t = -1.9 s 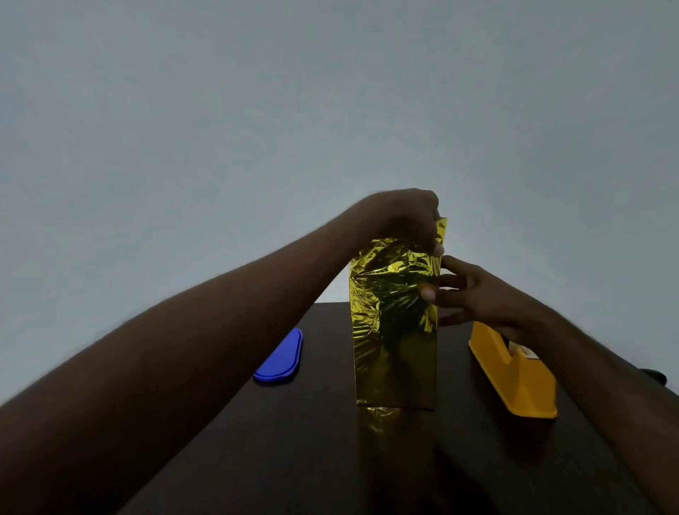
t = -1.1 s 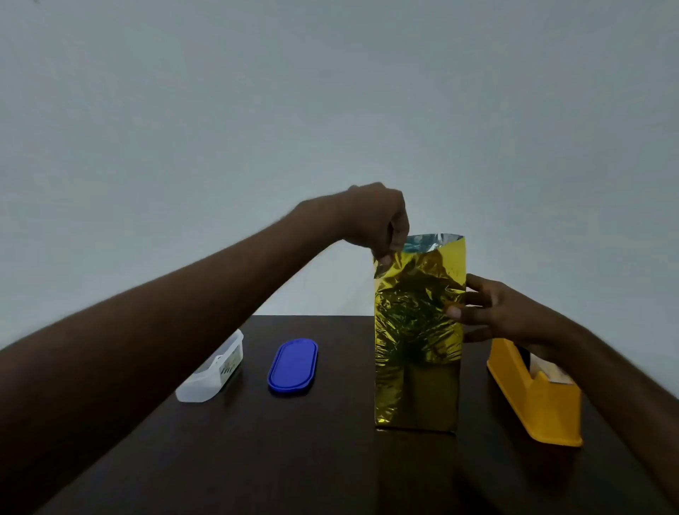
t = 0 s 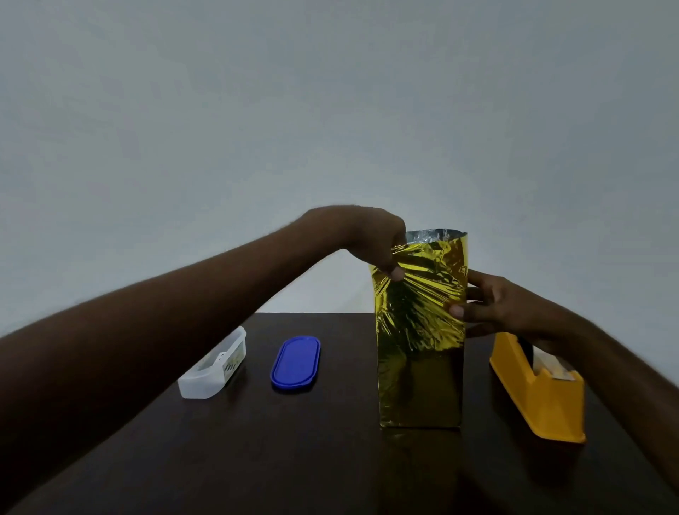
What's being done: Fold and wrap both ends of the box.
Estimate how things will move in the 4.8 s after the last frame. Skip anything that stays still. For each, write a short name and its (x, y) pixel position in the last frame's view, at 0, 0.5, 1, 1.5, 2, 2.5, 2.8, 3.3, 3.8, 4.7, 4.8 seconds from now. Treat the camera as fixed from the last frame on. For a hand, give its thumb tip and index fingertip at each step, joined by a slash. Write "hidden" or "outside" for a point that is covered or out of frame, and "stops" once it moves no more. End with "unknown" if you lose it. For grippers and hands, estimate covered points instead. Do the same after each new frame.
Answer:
left hand: (406, 272)/(383, 259) (408, 229)/(378, 229) (424, 208)/(402, 215) (444, 257)/(426, 258) (475, 240)/(433, 252) (446, 189)/(435, 204) (347, 237)/(348, 241) (380, 275)/(376, 278) (390, 274)/(392, 275) (400, 280)/(398, 277) (401, 277)/(397, 277)
right hand: (456, 315)/(437, 279) (451, 313)/(438, 281) (453, 312)/(439, 281) (447, 310)/(438, 282) (446, 309)/(434, 282) (450, 311)/(436, 283) (450, 312)/(436, 284) (446, 312)/(433, 283) (421, 268)/(435, 209) (428, 315)/(431, 312) (426, 319)/(427, 317)

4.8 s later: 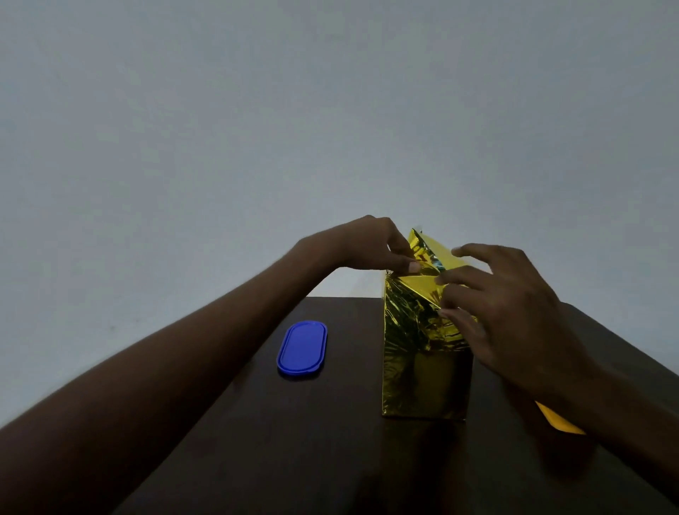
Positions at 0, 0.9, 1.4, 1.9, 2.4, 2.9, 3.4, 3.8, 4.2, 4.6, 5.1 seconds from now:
box wrapped in gold foil: (426, 330) (432, 334) (434, 334) (433, 334) (434, 335) (432, 335) (444, 338) stops
left hand: (417, 263)/(412, 262) (432, 279)/(428, 260) (436, 289)/(433, 260) (424, 266)/(420, 261) (434, 273)/(432, 265) (437, 273)/(432, 262) (446, 273)/(448, 264) (451, 272)/(453, 264) stops
right hand: (446, 308)/(448, 306) (432, 258)/(443, 266) (427, 259)/(444, 272) (426, 260)/(445, 273) (437, 261)/(451, 270) (522, 299)/(543, 304) (603, 355)/(622, 356) (582, 363)/(597, 366) (579, 344)/(595, 354) (600, 369)/(603, 373) (598, 378)/(613, 388)

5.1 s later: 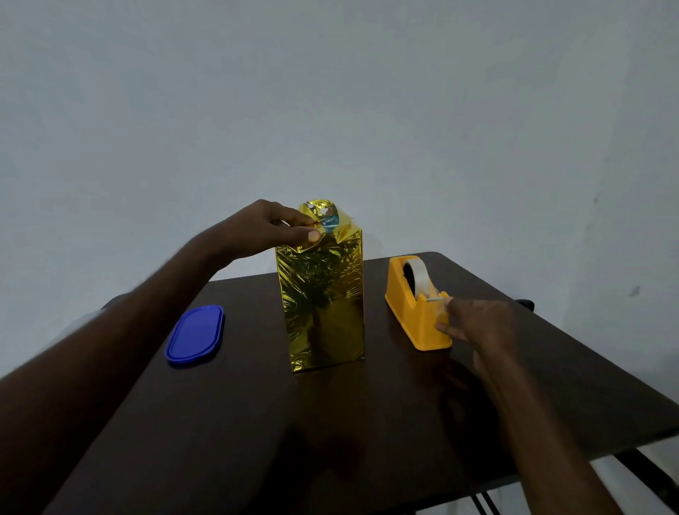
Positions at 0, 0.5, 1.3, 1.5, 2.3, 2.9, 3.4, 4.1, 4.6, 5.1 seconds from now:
piece of clear tape: (437, 298) (439, 327) (336, 189) (303, 194) (322, 219) (317, 218) hidden hidden hidden hidden
left hand: (315, 231)/(321, 222) (322, 233)/(322, 223) (317, 235)/(318, 223) (314, 234)/(313, 220) (313, 234)/(314, 220) (306, 229)/(312, 220) (312, 236)/(311, 219) (318, 251)/(313, 218) (318, 252)/(312, 220) (322, 254)/(309, 222)
right hand: (443, 303)/(451, 308) (439, 328)/(435, 339) (335, 172)/(337, 196) (294, 181)/(303, 192) (311, 216)/(327, 216) (333, 208)/(339, 212) (310, 170)/(332, 159) (311, 217)/(333, 228) (309, 217)/(334, 227) (315, 206)/(335, 224)

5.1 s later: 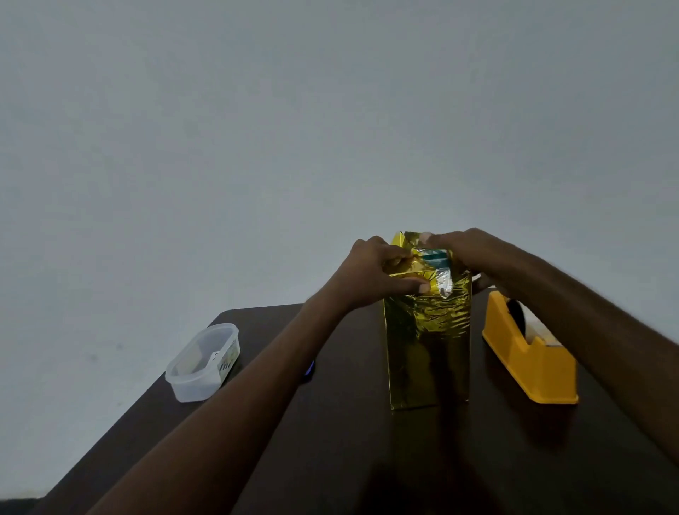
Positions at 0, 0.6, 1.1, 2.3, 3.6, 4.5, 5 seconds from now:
box wrapped in gold foil: (428, 327) (427, 323) (424, 316) (418, 312) stops
left hand: (430, 288)/(412, 254) (435, 296)/(407, 267) (372, 266)/(397, 241) (376, 218)/(379, 212) (425, 213)/(421, 208) (418, 212)/(416, 211) (373, 256)/(374, 259)
right hand: (421, 239)/(437, 256) (443, 250)/(417, 251) (425, 286)/(429, 267) (452, 283)/(443, 267) (456, 259)/(448, 271) (461, 255)/(449, 271) (456, 246)/(448, 268)

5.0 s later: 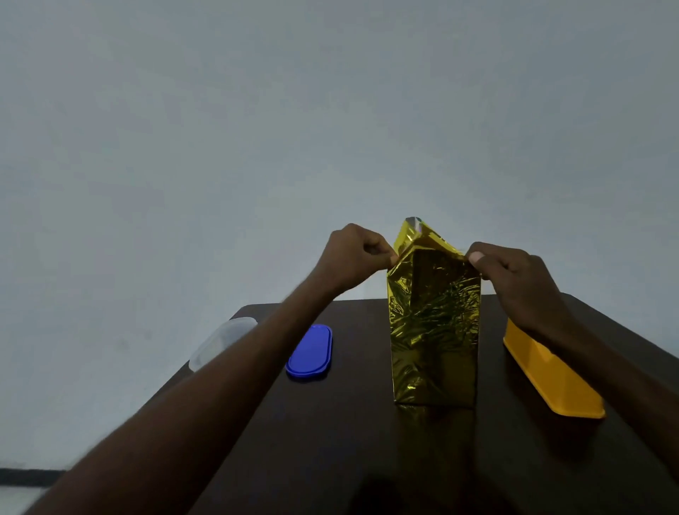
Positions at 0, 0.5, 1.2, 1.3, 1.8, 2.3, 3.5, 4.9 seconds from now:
left hand: (392, 258)/(392, 260) (400, 260)/(401, 262) (409, 266)/(418, 255) (409, 265)/(418, 257) (418, 259)/(420, 258) (431, 270)/(431, 257) (445, 280)/(443, 253) (434, 274)/(435, 258)
right hand: (477, 250)/(468, 273) (443, 269)/(444, 253) (446, 305)/(441, 295) (445, 301)/(442, 285) (465, 271)/(449, 267) (456, 289)/(448, 282) (456, 264)/(434, 262) (537, 292)/(530, 298)

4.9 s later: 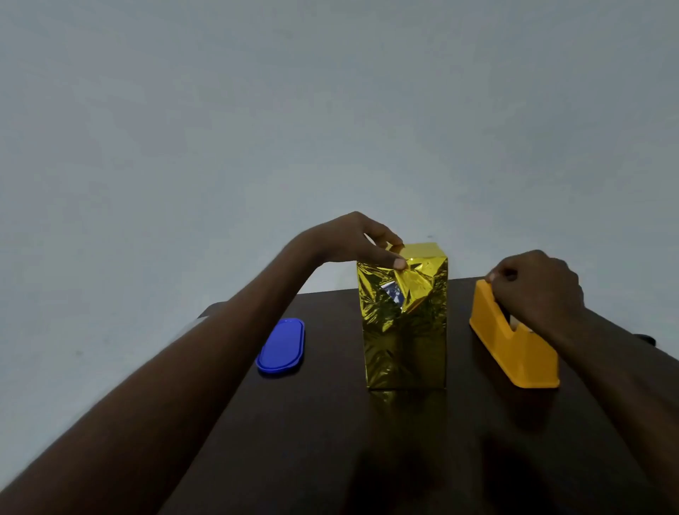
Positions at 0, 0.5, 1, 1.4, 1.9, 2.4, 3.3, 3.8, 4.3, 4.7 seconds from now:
piece of clear tape: hidden hidden hidden (543, 338) (530, 326) (409, 242) hidden hidden hidden hidden
left hand: (402, 261)/(403, 245) (402, 260)/(406, 241) (404, 259)/(407, 241) (405, 259)/(408, 241) (402, 261)/(407, 243) (402, 262)/(403, 249) (399, 262)/(400, 245) (399, 262)/(395, 244) (396, 242)/(391, 240) (384, 247)/(391, 230)
right hand: (499, 273)/(493, 280) (537, 320)/(554, 319) (549, 323)/(558, 330) (545, 343)/(548, 348) (527, 327)/(528, 331) (400, 233)/(412, 236) (403, 237)/(417, 250) (399, 247)/(404, 264) (447, 261)/(412, 249) (422, 255)/(415, 250)

